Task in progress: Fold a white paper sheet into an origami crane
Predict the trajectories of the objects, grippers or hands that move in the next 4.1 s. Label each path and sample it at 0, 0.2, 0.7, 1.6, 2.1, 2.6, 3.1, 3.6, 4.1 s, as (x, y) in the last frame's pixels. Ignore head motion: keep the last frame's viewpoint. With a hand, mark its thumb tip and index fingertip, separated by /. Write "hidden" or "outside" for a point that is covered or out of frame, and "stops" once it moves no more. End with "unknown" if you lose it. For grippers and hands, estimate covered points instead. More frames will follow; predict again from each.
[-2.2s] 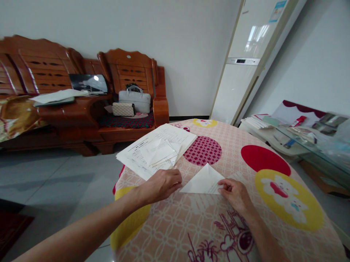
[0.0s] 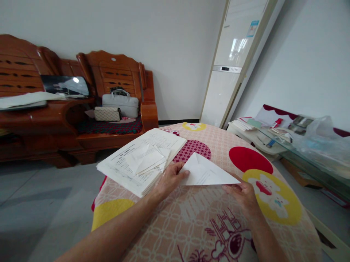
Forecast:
white origami paper sheet: (205, 172) (207, 170) (202, 185) (206, 186) (204, 184) (205, 190) stops
left hand: (191, 171)/(188, 173) (191, 171)/(190, 170) (185, 176)/(183, 161) (191, 212)/(206, 189) (186, 205)/(203, 191) unknown
right hand: (224, 186)/(223, 174) (231, 182)/(228, 178) (222, 188)/(223, 173) (223, 194)/(217, 184) (223, 196)/(213, 188) (226, 201)/(223, 201) (223, 191)/(224, 176) (224, 189)/(222, 186) (224, 190)/(222, 186)

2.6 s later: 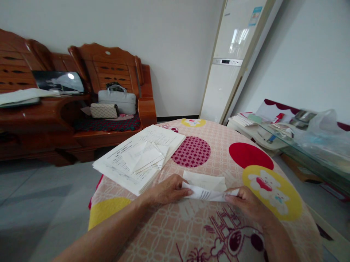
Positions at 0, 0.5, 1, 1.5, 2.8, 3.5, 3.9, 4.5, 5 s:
right hand: (226, 199)/(222, 198) (222, 188)/(224, 173) (223, 186)/(221, 183) (224, 187)/(221, 183) (224, 186)/(220, 183) (223, 186)/(220, 183) (223, 186)/(220, 183) (223, 186)/(220, 182) (219, 187)/(214, 187)

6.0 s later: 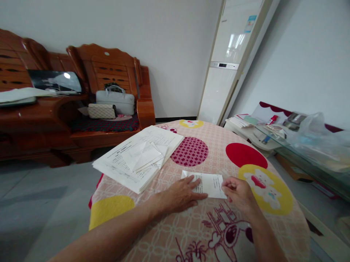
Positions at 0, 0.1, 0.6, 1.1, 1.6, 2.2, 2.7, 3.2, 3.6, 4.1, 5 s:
white origami paper sheet: (206, 185) (204, 184) (202, 184) (200, 184) (201, 187) (204, 182) (203, 187) (201, 182) stops
right hand: (225, 189)/(223, 190) (213, 192)/(212, 192) (212, 194)/(212, 194) (212, 193)/(212, 194) (216, 183)/(213, 170) (228, 188)/(224, 187) (220, 190)/(215, 187) (220, 191)/(219, 197) (219, 187)/(215, 182) stops

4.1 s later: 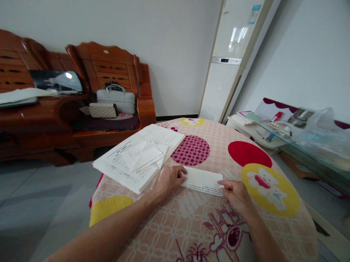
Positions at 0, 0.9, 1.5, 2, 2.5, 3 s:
left hand: (184, 178)/(186, 175) (184, 178)/(186, 174) (183, 177)/(186, 174) (183, 177)/(186, 174) (186, 184)/(196, 176) (192, 192)/(203, 190)
right hand: (222, 189)/(217, 183) (222, 189)/(218, 183) (222, 189)/(218, 182) (223, 189)/(218, 182) (222, 188)/(219, 181) (225, 183)/(223, 179)

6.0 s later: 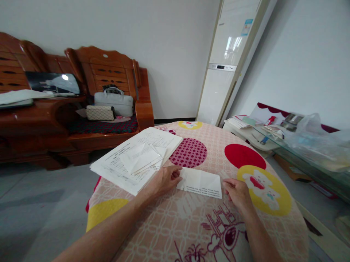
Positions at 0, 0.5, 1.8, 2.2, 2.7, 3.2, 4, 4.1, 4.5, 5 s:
left hand: (179, 178)/(183, 172) (181, 181)/(184, 169) (184, 171)/(182, 160) (185, 176)/(184, 163) (187, 178)/(186, 171) (189, 177)/(189, 171) (198, 180)/(195, 173) (198, 181)/(196, 174) (199, 183)/(198, 175) (197, 181)/(199, 177)
right hand: (225, 182)/(222, 182) (220, 184)/(219, 184) (214, 180)/(212, 182) (213, 181)/(213, 184) (215, 180)/(215, 171) (213, 181)/(208, 178) (210, 184)/(204, 182) (209, 185)/(203, 183) (209, 185)/(205, 184) (209, 187)/(204, 187)

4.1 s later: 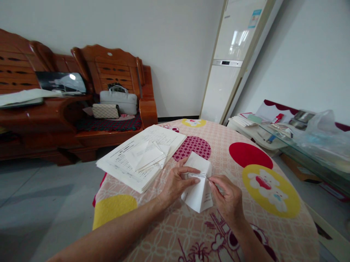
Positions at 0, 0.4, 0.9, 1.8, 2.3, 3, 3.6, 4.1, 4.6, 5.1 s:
white origami paper sheet: (200, 182) (201, 184) (199, 182) (202, 186) (202, 176) (206, 186) (201, 198) (197, 190) (197, 189) (196, 192)
left hand: (202, 179)/(200, 172) (203, 181)/(202, 174) (201, 179)/(203, 175) (205, 182)/(205, 172) (204, 181)/(205, 172) (206, 183)/(208, 182) (204, 184)/(207, 184) (199, 171)/(194, 175) (197, 169)/(192, 171) (200, 175)/(196, 179)
right hand: (213, 183)/(207, 181) (213, 184)/(209, 183) (213, 185)/(209, 185) (214, 184)/(210, 181) (210, 185)/(209, 181) (214, 185)/(210, 183) (211, 188)/(208, 187) (208, 187)/(209, 181) (210, 186)/(212, 189) (210, 189)/(212, 195)

